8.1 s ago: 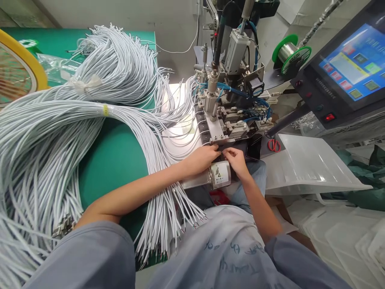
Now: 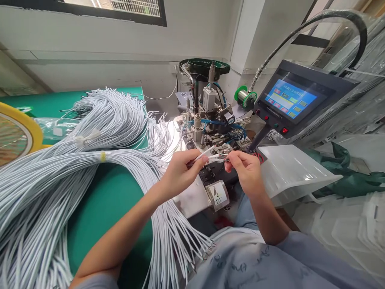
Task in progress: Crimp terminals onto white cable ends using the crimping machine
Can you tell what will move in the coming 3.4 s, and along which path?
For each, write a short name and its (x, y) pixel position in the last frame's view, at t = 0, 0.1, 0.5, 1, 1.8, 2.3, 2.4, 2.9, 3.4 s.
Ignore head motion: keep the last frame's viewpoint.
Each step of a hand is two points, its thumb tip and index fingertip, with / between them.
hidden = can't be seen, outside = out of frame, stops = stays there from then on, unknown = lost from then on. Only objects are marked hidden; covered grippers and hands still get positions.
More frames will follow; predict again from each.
small bunch of white cables: (199, 158) (199, 158) (201, 159) (204, 164) (205, 164) (206, 168) (207, 168) (208, 165) (165, 118)
left hand: (206, 157)/(189, 171) (207, 157)/(190, 171) (210, 158)/(191, 171) (214, 165)/(196, 175) (213, 165)/(199, 179) (216, 169)/(201, 182) (217, 170)/(205, 182) (216, 167)/(215, 175) (175, 112)/(168, 111)
right hand: (231, 154)/(228, 167) (231, 155)/(228, 168) (234, 153)/(226, 160) (229, 155)/(227, 164) (226, 157)/(224, 158) (229, 160)/(225, 160) (229, 159)/(226, 165) (229, 157)/(228, 167) (202, 186)/(196, 191)

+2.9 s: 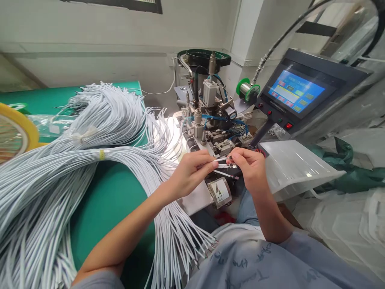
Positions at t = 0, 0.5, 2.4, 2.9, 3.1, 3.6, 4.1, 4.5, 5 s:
small bunch of white cables: (211, 163) (165, 114) hidden hidden hidden hidden hidden hidden hidden
white cable: hidden hidden (191, 198) (219, 183) (233, 175) (225, 173) stops
left hand: (219, 165)/(218, 173) (175, 108)/(168, 107) unknown
right hand: (233, 154)/(231, 165) (205, 183)/(199, 189) (194, 200)/(188, 195) unknown

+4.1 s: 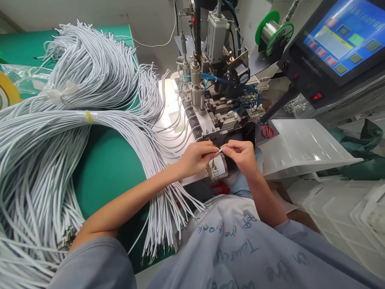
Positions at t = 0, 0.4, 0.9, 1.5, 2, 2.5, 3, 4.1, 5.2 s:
white cable: (219, 151) (219, 151) (219, 153) (218, 152) (216, 150) (215, 150) (215, 145) (214, 145) (201, 142)
left hand: (218, 153)/(222, 155) (218, 153)/(220, 154) (222, 155)/(221, 158) (218, 154)/(220, 158) (219, 152)/(219, 156) (210, 146)/(214, 150) (214, 151)/(213, 155) (206, 152)/(212, 149) (195, 147)/(198, 147)
right hand: (222, 148)/(221, 153) (221, 151)/(220, 155) (221, 151)/(217, 152) (221, 152)/(218, 154) (220, 148)/(215, 148) (221, 148)/(222, 158) (219, 146)/(217, 150) (217, 145)/(217, 147) (212, 168)/(212, 172)

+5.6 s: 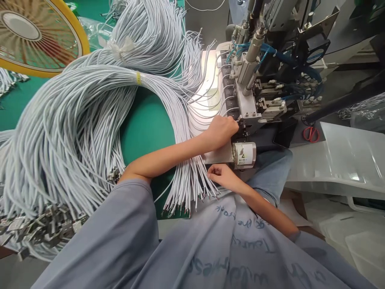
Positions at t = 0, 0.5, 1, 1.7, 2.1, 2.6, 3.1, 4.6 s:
white cable: hidden (212, 169) (251, 137) (253, 129) (251, 130) (249, 131) (245, 130) (242, 131)
left hand: (226, 128)/(228, 130) (243, 142)/(241, 144) (247, 139)/(245, 140) (248, 131)/(253, 134) (248, 132)/(248, 136) (245, 130)/(245, 134) (238, 133)/(237, 136) (230, 133)/(229, 138)
right hand: (206, 174)/(208, 176) (213, 172)/(209, 172) (251, 139)/(252, 135) (257, 130)/(253, 133) (254, 129)/(250, 132) (254, 129)/(251, 137) (251, 130)/(249, 131) (247, 128)/(250, 135)

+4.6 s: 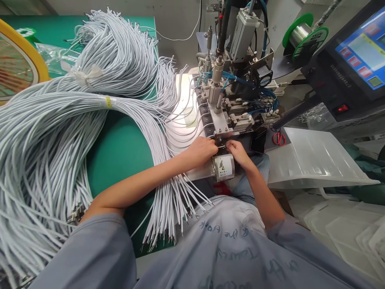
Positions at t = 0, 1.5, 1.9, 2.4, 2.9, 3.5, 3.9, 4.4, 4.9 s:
white cable: (220, 146) (209, 137) (209, 137) (209, 137) (209, 137) (209, 137) hidden hidden hidden
white cable: hidden (229, 150) (231, 150) (230, 151) (229, 150) (227, 150) (222, 146) (223, 146) (220, 147)
left hand: (209, 149)/(209, 153) (228, 151)/(229, 152) (226, 151)/(229, 155) (229, 153)/(229, 158) (227, 153)/(230, 157) (225, 153)/(220, 159) (215, 149)/(215, 152) (215, 150)/(221, 148) (208, 150)/(207, 155)
right hand: (224, 143)/(228, 149) (232, 147)/(230, 149) (233, 151)/(232, 154) (233, 149)/(229, 151) (232, 148)/(229, 151) (229, 147)/(227, 152) (227, 145)/(226, 147) (225, 144)/(226, 148) (224, 141)/(229, 149)

